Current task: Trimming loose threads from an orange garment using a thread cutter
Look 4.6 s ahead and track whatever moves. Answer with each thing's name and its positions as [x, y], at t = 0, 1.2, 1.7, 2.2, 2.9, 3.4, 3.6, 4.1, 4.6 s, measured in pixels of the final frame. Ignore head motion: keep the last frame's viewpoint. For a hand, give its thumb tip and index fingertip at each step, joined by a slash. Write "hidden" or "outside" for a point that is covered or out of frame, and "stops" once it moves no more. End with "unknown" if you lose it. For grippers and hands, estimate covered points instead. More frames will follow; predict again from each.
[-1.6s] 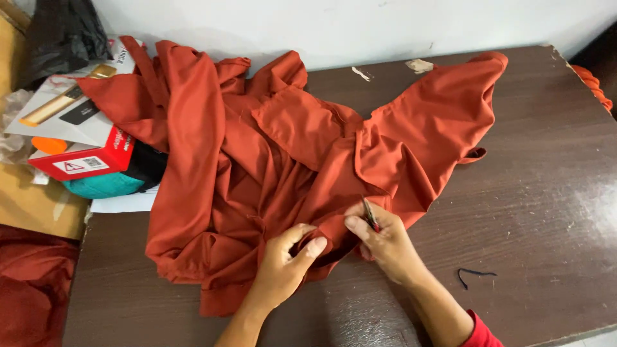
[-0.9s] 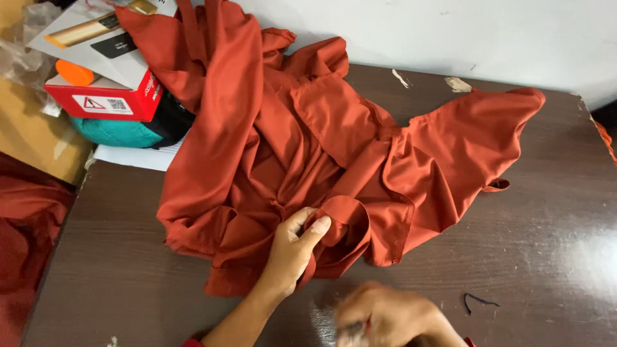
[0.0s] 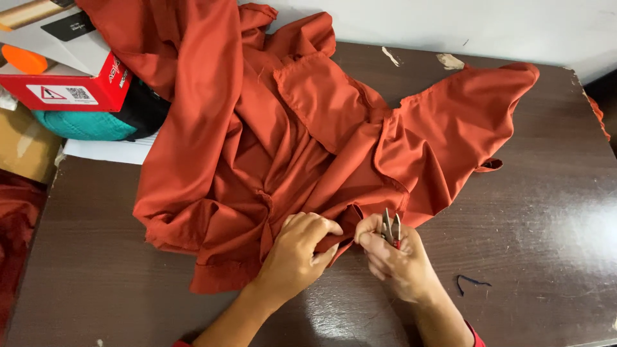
thread cutter: [392, 231] [372, 261] [370, 246] [363, 236] [367, 247] stops
left hand: [338, 243]/[338, 234] [327, 233]/[324, 229] [347, 248]/[344, 234] [335, 243]/[335, 239] [334, 242]/[336, 237] [337, 246]/[337, 239] [338, 245]/[338, 239] [343, 248]/[338, 238] [318, 244]/[337, 238]
right hand: [361, 240]/[359, 246] [354, 272]/[350, 262] [354, 237]/[352, 234] [353, 237]/[355, 240] [353, 259]/[361, 258] [353, 259]/[362, 262] [353, 258]/[363, 263] [356, 258]/[361, 261] [354, 261]/[372, 267]

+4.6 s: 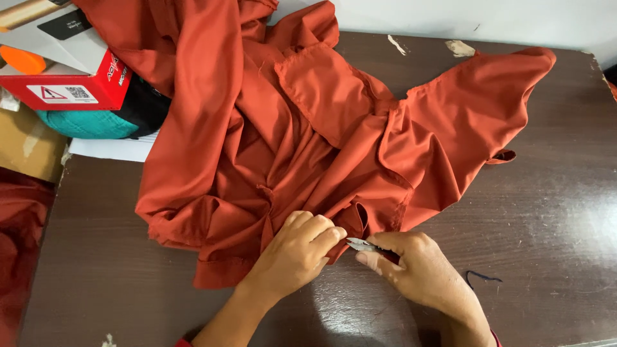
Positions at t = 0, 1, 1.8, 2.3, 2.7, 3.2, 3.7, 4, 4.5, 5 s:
orange garment: [308, 141] [305, 142] [305, 143] [305, 143] [303, 139] [307, 137] [312, 134] [311, 136] [318, 132] [324, 130]
thread cutter: [370, 248] [373, 251] [374, 251] [385, 242] [400, 249] [458, 182] [478, 189] [398, 218] [387, 205] [403, 214]
left hand: [322, 241]/[341, 235] [339, 235]/[340, 241] [344, 237]/[342, 241] [344, 237]/[339, 245] [336, 242]/[344, 242] [327, 223]/[325, 198] [306, 206]/[306, 198] [297, 191]/[294, 192] [328, 208]/[314, 183] [357, 225]/[348, 202]
right hand: [359, 258]/[378, 264] [362, 259]/[393, 265] [363, 260]/[396, 266] [369, 252]/[378, 256] [381, 251]/[391, 260] [430, 182]/[422, 192] [433, 187]/[430, 181] [375, 222]/[371, 209] [376, 205]/[374, 193] [382, 208]/[385, 222]

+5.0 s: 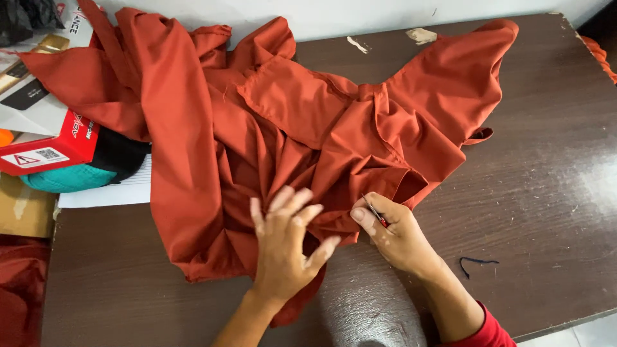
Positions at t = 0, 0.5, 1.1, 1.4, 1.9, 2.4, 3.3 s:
orange garment: [284, 145] [281, 151] [277, 151] [275, 153] [276, 158] [283, 160] [285, 154]
thread cutter: [377, 213] [382, 233] [369, 291] [361, 230] [360, 214] [287, 344] [480, 169]
left hand: [331, 233]/[318, 211] [310, 229]/[319, 224] [294, 222]/[306, 219] [296, 220]/[303, 211] [299, 227]/[309, 220] [285, 212]/[294, 207] [217, 282]/[221, 270]
right hand: [355, 211]/[361, 224] [350, 221]/[354, 221] [343, 293]/[353, 300] [327, 240]/[333, 232] [335, 223]/[339, 175] [301, 333]/[287, 337] [471, 151]/[450, 148]

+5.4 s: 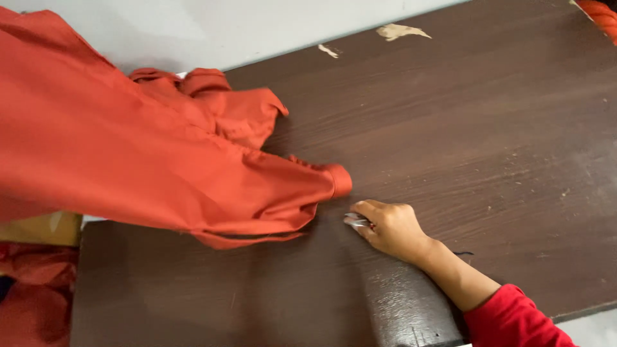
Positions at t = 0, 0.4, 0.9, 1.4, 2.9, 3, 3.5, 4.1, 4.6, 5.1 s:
orange garment: [135, 154] [42, 223] [196, 66] [300, 97] [264, 139] [261, 138] [237, 128] [254, 126] [248, 125] [255, 123]
thread cutter: [361, 223] [361, 219] [386, 90] [410, 232] [336, 178] [329, 167] [305, 190] [272, 222] [278, 237] [276, 241]
left hand: [44, 144]/[35, 163] outside unknown
right hand: [357, 226]/[354, 213] [359, 225]/[353, 210] [368, 98]/[353, 85] [380, 230]/[375, 219] [336, 183]/[332, 157] [329, 167]/[324, 150] [320, 153]/[319, 149] [267, 216]/[261, 226] [262, 228]/[266, 247] [259, 235]/[266, 251]

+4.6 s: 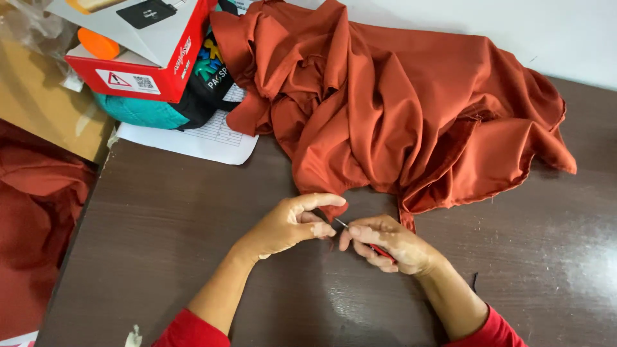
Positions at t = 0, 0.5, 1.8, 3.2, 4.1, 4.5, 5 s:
orange garment: [390, 111] [394, 112] [384, 107] [383, 113] [374, 135] [376, 134] [387, 140]
thread cutter: [366, 242] [363, 245] [462, 183] [481, 200] [406, 217] [392, 326] [492, 230]
left hand: [331, 229]/[342, 195] [328, 237]/[341, 199] [317, 192]/[317, 167] [360, 164]/[376, 143] [316, 206]/[324, 183] [317, 209]/[325, 182] [237, 212]/[241, 208]
right hand: [352, 227]/[344, 246] [347, 233]/[344, 251] [444, 179]/[431, 180] [446, 194]/[442, 201] [388, 197]/[383, 189] [376, 321]/[383, 324] [480, 238]/[487, 225]

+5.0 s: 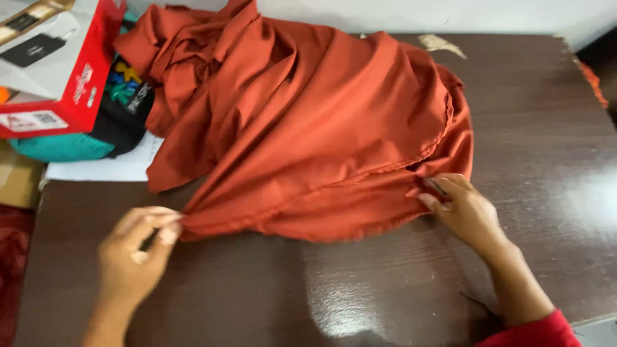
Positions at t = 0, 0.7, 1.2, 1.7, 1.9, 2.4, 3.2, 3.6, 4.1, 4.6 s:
orange garment: [313, 125] [301, 130] [291, 130] [294, 130] [293, 131] [290, 132] [301, 129] [307, 136] [299, 136] [311, 135]
thread cutter: [434, 189] [374, 188] [314, 208] [297, 220] [299, 221] [321, 197] [364, 183] [363, 191] [362, 201] [360, 211]
left hand: [176, 225]/[181, 221] [275, 242]/[276, 234] [279, 208]/[281, 203] [274, 208]/[271, 207] [277, 212]/[274, 210] [277, 226]/[274, 240] [326, 204]/[329, 186] [319, 202]/[327, 180] [315, 204]/[323, 183] [334, 272]/[332, 247]
right hand: [424, 198]/[430, 185] [355, 193]/[360, 200] [307, 191]/[289, 212] [296, 226]/[296, 211] [299, 227]/[298, 213] [317, 203]/[316, 188] [351, 198]/[351, 198] [327, 293]/[306, 283] outside [363, 206]/[346, 218]

